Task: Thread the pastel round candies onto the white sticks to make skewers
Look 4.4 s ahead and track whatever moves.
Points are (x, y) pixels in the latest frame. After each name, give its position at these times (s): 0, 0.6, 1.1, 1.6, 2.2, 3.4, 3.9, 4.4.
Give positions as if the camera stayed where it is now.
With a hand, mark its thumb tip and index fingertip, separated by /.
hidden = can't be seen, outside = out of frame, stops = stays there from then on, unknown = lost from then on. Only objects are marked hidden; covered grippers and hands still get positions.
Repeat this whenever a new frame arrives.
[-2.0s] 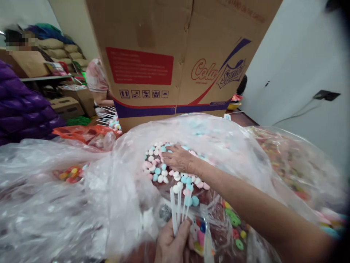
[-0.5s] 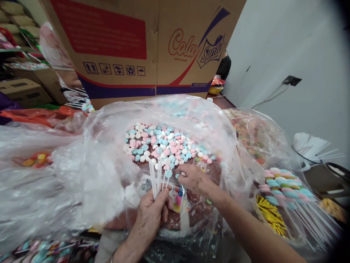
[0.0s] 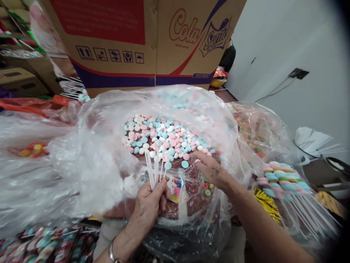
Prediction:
bunch of white sticks: (153, 170) (157, 171) (158, 172) (162, 172) (173, 173) (165, 172) stops
white skewer stick: (165, 171) (170, 170) (170, 169) (174, 169) (182, 172) (177, 170) stops
blue and pink round candy: (185, 164) (185, 163) (185, 163) (188, 160) (193, 156) (175, 174) stops
left hand: (166, 179)/(169, 190) (168, 179)/(170, 194) (167, 180)/(171, 190) (172, 181)/(173, 190) (174, 185)/(174, 197) (171, 183)/(170, 197) stops
right hand: (196, 161)/(188, 159) (188, 167)/(179, 163) (188, 162)/(183, 162) (184, 166)/(179, 167) (194, 155)/(193, 152) (193, 160)/(186, 156) (199, 153)/(196, 154) (202, 152)/(200, 154)

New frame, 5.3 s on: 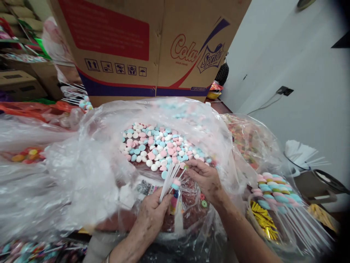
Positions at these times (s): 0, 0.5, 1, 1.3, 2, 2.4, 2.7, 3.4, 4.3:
bunch of white sticks: (168, 182) (168, 183) (168, 183) (162, 180) (161, 180) (160, 181) (159, 182) (158, 180) (169, 182)
white skewer stick: (178, 180) (179, 181) (177, 182) (174, 178) (173, 178) (172, 177) (171, 178) (170, 177) (180, 181)
blue and pink round candy: (176, 185) (177, 185) (175, 185) (171, 184) (171, 183) (170, 183) (169, 182) (169, 182) (177, 186)
yellow-green ring candy: (185, 168) (189, 168) (178, 178) (174, 177) (173, 175) (173, 175) (173, 175) (172, 174) (180, 179)
blue and pink round candy: hidden hidden hidden hidden (187, 162) (184, 169) hidden hidden (191, 167)
right hand: (186, 170)/(185, 165) (190, 169)/(188, 165) (182, 181)/(177, 179) (189, 169)/(182, 166) (191, 164)/(185, 159) (188, 168)/(182, 167) (175, 191)/(169, 193) (180, 179)/(175, 179) (192, 166)/(192, 161)

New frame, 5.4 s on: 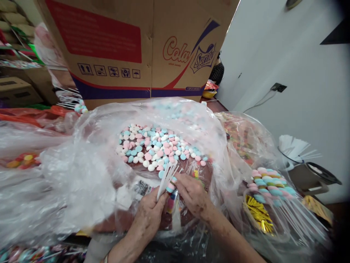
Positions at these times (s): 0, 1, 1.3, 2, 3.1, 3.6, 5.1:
bunch of white sticks: (165, 181) (159, 179) (161, 180) (166, 182) (166, 184) (165, 182) (155, 180)
white skewer stick: (172, 183) (169, 180) (171, 180) (175, 182) (175, 184) (174, 183) (167, 177)
yellow-green ring candy: hidden (169, 180) (171, 181) (174, 183) (175, 185) (174, 184) (167, 179)
blue and pink round candy: (174, 180) (171, 175) (173, 176) (178, 178) (178, 180) (177, 179) (169, 173)
yellow ring candy: hidden (194, 175) (192, 173) (186, 166) (184, 171) (181, 172) (172, 166)
right hand: (178, 182)/(169, 173) (197, 175)/(197, 179) (194, 173)/(196, 177) (187, 166)/(189, 164) (188, 170)/(182, 168) (187, 172)/(179, 167) (195, 155)/(193, 152)

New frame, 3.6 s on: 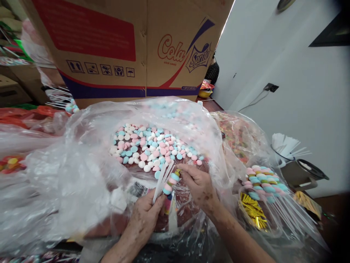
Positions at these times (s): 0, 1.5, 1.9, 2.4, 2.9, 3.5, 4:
bunch of white sticks: (161, 183) (151, 181) (150, 181) (150, 181) (151, 182) (156, 181) (160, 182)
white skewer stick: (171, 183) (163, 178) (163, 179) (163, 178) (164, 179) (167, 180) (170, 180)
blue and pink round candy: (167, 189) (161, 185) (160, 186) (160, 186) (161, 186) (163, 187) (166, 188)
yellow-green ring candy: (170, 184) (163, 179) (162, 180) (162, 180) (163, 180) (166, 181) (169, 182)
blue and pink round candy: (173, 179) (165, 174) (165, 174) (165, 174) (165, 173) (169, 175) (171, 176)
yellow ring candy: (177, 172) (168, 166) (167, 167) (167, 167) (168, 167) (172, 169) (175, 170)
blue and pink round candy: hidden hidden (184, 155) (182, 161) (182, 161) (183, 161) (179, 163)
left hand: (165, 195)/(166, 203) (161, 190)/(158, 204) (162, 190)/(158, 204) (162, 191)/(158, 206) (162, 191)/(158, 205) (162, 193)/(162, 203) (163, 194)/(166, 199)
right hand: (183, 172)/(175, 167) (191, 154)/(189, 152) (184, 156)/(182, 155) (183, 161)/(181, 162) (183, 162)/(179, 161) (181, 161)/(182, 159) (179, 164)/(180, 159)

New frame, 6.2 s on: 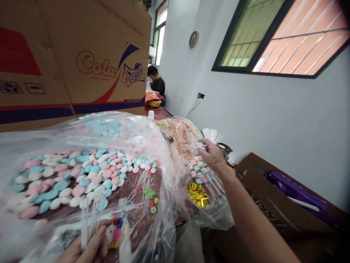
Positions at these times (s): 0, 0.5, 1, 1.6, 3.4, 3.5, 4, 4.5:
bunch of white sticks: hidden (92, 219) (90, 222) (86, 221) hidden (100, 214) (99, 214) hidden
white skewer stick: hidden (109, 203) (110, 205) (104, 210) hidden (114, 204) (111, 209) hidden
white and pink round candy: hidden hidden hidden hidden (121, 182) (123, 180) (119, 186) (114, 195)
right hand: (200, 150)/(197, 143) (192, 156)/(189, 154) (106, 211)/(110, 219) (129, 187)/(127, 191) (121, 181)/(121, 176) (122, 180)/(122, 175) (121, 187)/(115, 181) (118, 197)/(106, 196)

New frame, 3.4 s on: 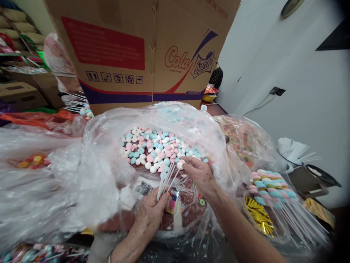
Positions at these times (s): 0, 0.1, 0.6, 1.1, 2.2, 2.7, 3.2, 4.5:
white and pink round candy: (181, 164) (182, 163) (179, 167) (176, 172) hidden hidden (171, 184) (168, 183)
green ring candy: hidden hidden hidden hidden (196, 182) (196, 182) (196, 182) (171, 176)
right hand: (182, 163)/(180, 159) (183, 163)/(181, 158) (181, 168)/(176, 162) (180, 176)/(171, 170) (201, 184)/(200, 188) (202, 181)/(204, 184) (201, 183)/(199, 186) (190, 173)/(184, 170)

